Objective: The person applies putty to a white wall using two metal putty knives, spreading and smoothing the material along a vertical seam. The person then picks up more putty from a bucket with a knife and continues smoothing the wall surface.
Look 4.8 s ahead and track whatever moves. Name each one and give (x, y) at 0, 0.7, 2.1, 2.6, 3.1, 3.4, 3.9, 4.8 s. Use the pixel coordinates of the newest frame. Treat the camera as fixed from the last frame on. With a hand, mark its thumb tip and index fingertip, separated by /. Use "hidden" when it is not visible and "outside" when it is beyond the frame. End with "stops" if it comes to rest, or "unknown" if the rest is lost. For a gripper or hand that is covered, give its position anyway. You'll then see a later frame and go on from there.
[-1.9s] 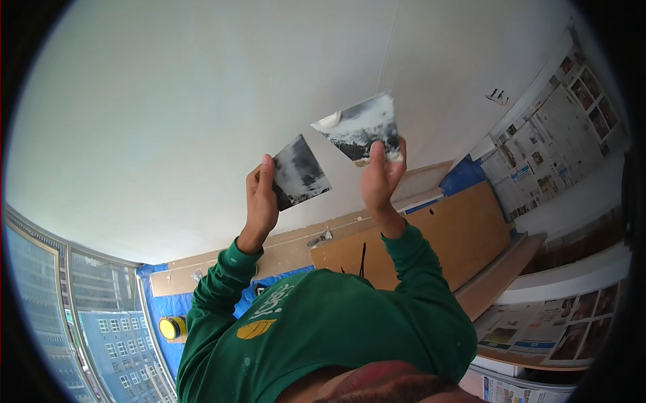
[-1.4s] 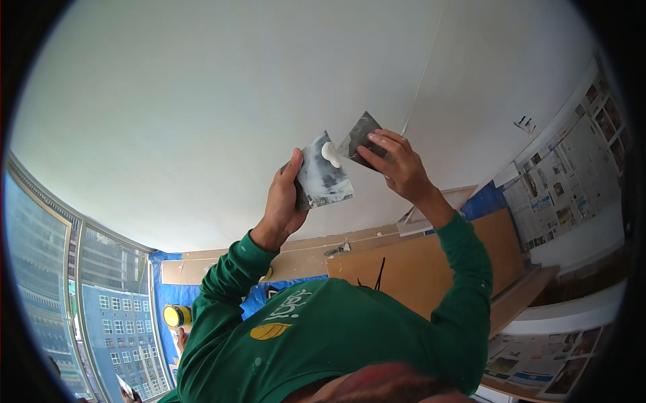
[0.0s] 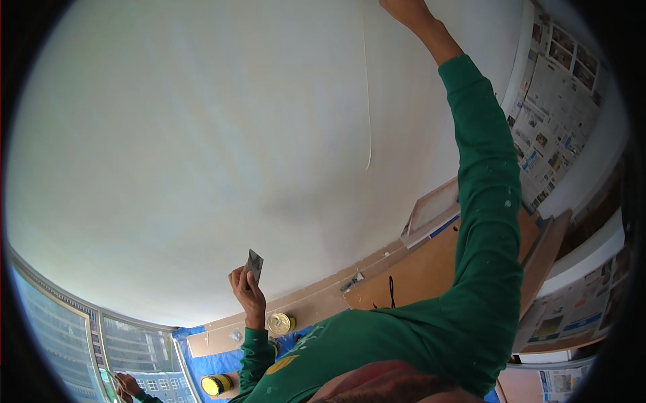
narrow metal putty knife: (253, 266) (268, 246) (326, 234) (324, 226) (305, 217) (293, 242) (271, 271) (283, 251)
wide metal putty knife: hidden (374, 63) (362, 207) (360, 198) (336, 227) (353, 99) outside (353, 89)
left hand: (249, 271)/(250, 266) (261, 248)/(263, 245) (306, 224)/(324, 222) (294, 209)/(320, 209) (310, 254)/(304, 222) (293, 254)/(292, 239) (264, 275)/(267, 269) (274, 252)/(278, 249)
right hand: outside (388, 76)/(371, 57) (364, 219)/(354, 203) (374, 205)/(356, 197) (349, 207)/(336, 209) (368, 88)/(352, 79) outside (365, 101)/(349, 83)

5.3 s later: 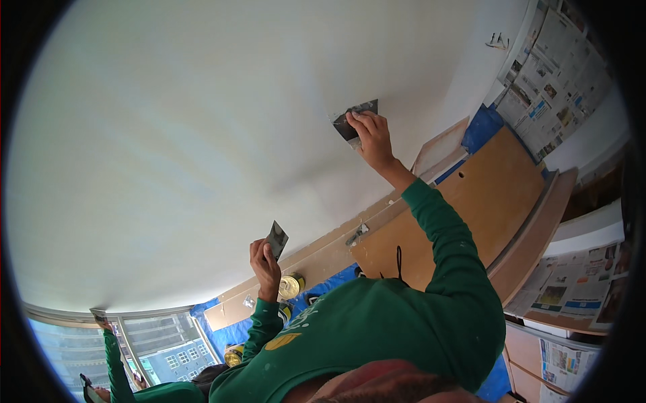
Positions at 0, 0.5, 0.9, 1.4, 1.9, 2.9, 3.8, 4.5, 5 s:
narrow metal putty knife: (276, 240) (289, 227) (298, 209) (254, 250) (256, 238) (258, 243) (256, 253) (258, 254) (259, 257)
wide metal putty knife: (354, 121) (351, 166) (331, 219) outside (346, 36) (355, 137) hidden (360, 38) (354, 115)
left hand: (266, 243)/(270, 239) (263, 226)/(280, 221) (277, 199)/(305, 192) (221, 244)/(237, 226) (230, 236)/(244, 222) (235, 241)/(247, 230) (233, 255)/(243, 241) (235, 253)/(247, 242) (238, 256)/(249, 246)
right hand: (360, 131)/(348, 116) (359, 174)/(350, 159) (339, 235)/(316, 237) outside outside (358, 149)/(348, 129) unknown

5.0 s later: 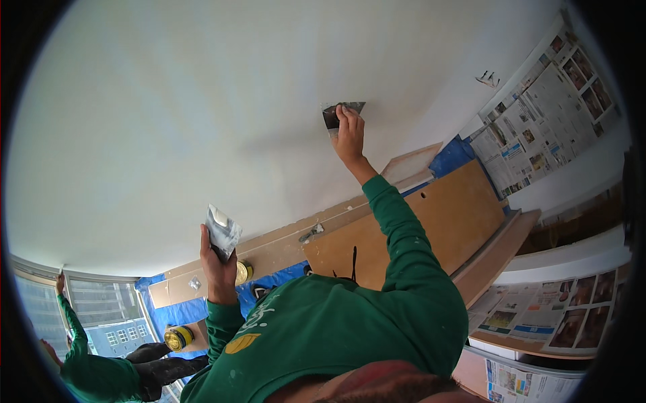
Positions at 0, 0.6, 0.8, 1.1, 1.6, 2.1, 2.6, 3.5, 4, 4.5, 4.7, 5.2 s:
narrow metal putty knife: (222, 232) (245, 215) (256, 190) (248, 187) (243, 187) (228, 220) (222, 200) (242, 213) (214, 213) (221, 215) (212, 223) (201, 231)
wide metal putty knife: (340, 115) (317, 158) (304, 163) (278, 195) (305, 214) (270, 161) (296, 189) (267, 204) (264, 210) (314, 63) outside outside
left hand: (201, 227)/(213, 219) (219, 209)/(235, 198) (228, 191)/(246, 179) (215, 185)/(240, 173) (208, 178)/(237, 169) (243, 216)/(242, 229) (187, 203)/(210, 193) (218, 198)/(247, 192) (216, 259)/(207, 208) (223, 233)/(220, 214) (209, 235)/(208, 219) (193, 241)/(196, 232)
right hand: (338, 129)/(338, 106) (323, 163)/(321, 154) (324, 175)/(310, 162) (283, 206)/(273, 189) (290, 206)/(296, 225) (287, 152)/(273, 148) (314, 184)/(313, 164) (283, 215)/(271, 220) (290, 182)/(274, 186) (340, 52)/(323, 40) outside unknown

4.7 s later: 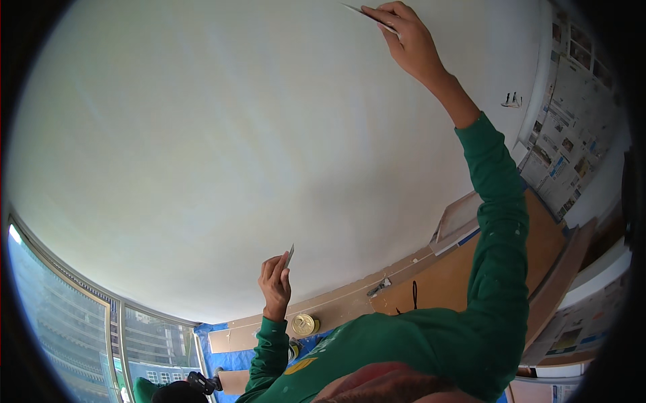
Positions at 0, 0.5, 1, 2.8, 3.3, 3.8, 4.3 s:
narrow metal putty knife: (290, 256) (279, 266) (293, 253) (314, 234) (288, 257) (278, 262) (274, 267)
wide metal putty knife: (373, 19) (372, 33) (371, 46) (338, 242) (345, 57) (356, 116) (362, 159)
left hand: (287, 266)/(286, 253) (271, 273)/(273, 268) (284, 253)/(288, 252) (300, 228)/(324, 227) (263, 245)/(280, 237) (259, 254)/(271, 248) (255, 260)/(266, 254)
right hand: (382, 31)/(371, 13) outside (374, 37)/(356, 21) (342, 263)/(328, 253) (356, 72)/(335, 59) (344, 16)/outside (364, 169)/(355, 155)

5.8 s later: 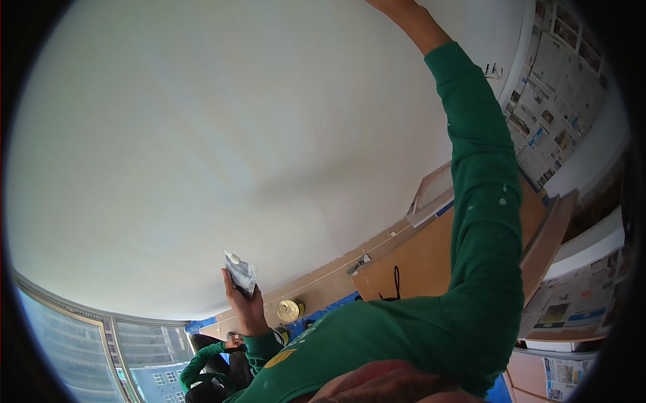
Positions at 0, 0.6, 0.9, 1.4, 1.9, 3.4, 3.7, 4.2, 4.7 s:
narrow metal putty knife: (240, 273) (244, 270) (242, 273) (242, 272) (266, 277) (204, 385) (204, 382) (204, 377) (217, 388)
wide metal putty knife: hidden (366, 81) (369, 125) (361, 201) (278, 240) (197, 340) (213, 387) (213, 356) (194, 354)
left hand: (222, 271)/(231, 262) (225, 267)/(234, 259) (223, 268)/(232, 262) (222, 270)/(232, 261) (244, 290)/(254, 278) (203, 381)/(208, 387) (219, 371)/(217, 367) (200, 386)/(211, 380) (211, 395)/(217, 389)
right hand: outside (374, 94)/(361, 74) (370, 137)/(363, 119) (364, 207)/(356, 197) (294, 236)/(278, 224) (195, 333)/(197, 336) (199, 374)/(198, 369) (209, 349)/(207, 345) (192, 350)/(188, 344)

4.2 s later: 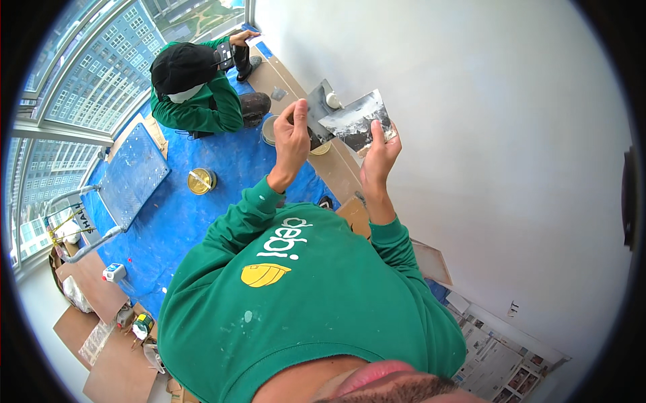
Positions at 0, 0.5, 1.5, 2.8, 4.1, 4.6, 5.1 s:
narrow metal putty knife: (321, 108) (291, 122) (277, 135) (274, 148) (256, 159) (271, 143) (275, 136)
wide metal putty knife: (358, 121) (367, 99) (302, 139) (275, 142) (248, 158) (264, 142) (269, 135)
long wooden stirring stick: (290, 127) (290, 127) (290, 127) (290, 127) (289, 134) (311, 127) (312, 129)
left hand: (301, 102)/(310, 114) (268, 111)/(284, 119) (261, 136)/(271, 138) (264, 149)/(272, 149) (245, 157)/(254, 164) (260, 138)/(262, 147) (266, 132)/(271, 143)
right hand: (378, 122)/(374, 113) (385, 104)/(383, 94) (315, 148)/(306, 137) (285, 136)/(285, 137) (295, 134)/(294, 136) (333, 125)/(329, 129) (338, 127)/(334, 131)

